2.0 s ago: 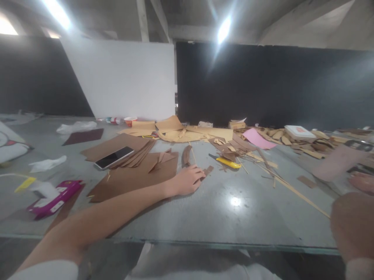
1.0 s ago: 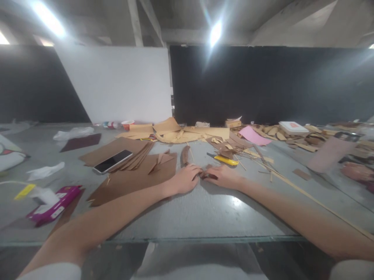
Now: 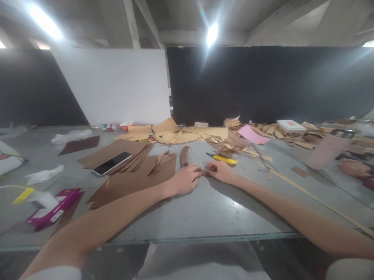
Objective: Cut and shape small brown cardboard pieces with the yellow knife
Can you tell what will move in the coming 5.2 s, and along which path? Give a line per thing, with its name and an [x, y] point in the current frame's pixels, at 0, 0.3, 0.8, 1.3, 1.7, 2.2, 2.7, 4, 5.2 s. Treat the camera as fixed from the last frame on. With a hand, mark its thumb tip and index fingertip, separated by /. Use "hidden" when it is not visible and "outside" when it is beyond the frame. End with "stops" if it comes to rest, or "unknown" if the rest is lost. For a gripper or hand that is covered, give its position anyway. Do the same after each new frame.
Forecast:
left hand: [197, 178]/[204, 177] [197, 179]/[205, 176] [198, 179]/[205, 177] [198, 180]/[205, 177] [198, 180]/[205, 177] [198, 181]/[205, 178] [196, 181]/[207, 177] [190, 184]/[203, 174] [197, 177]/[206, 173]

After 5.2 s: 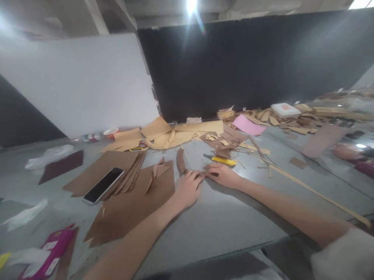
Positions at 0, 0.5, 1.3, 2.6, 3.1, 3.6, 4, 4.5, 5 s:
left hand: [199, 185]/[207, 179] [198, 183]/[202, 174] [201, 182]/[202, 184] [198, 183]/[205, 176] [197, 183]/[206, 177] [199, 185]/[207, 180] stops

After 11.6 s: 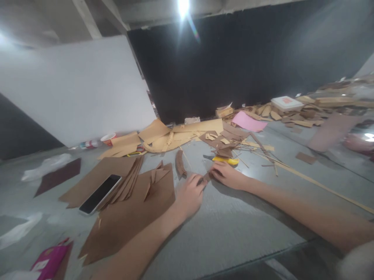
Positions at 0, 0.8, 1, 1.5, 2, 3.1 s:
right hand: [212, 172]/[212, 175] [211, 172]/[212, 175] [209, 173]/[213, 177] [208, 176]/[213, 177] [209, 177]/[211, 176] [210, 180]/[214, 181]

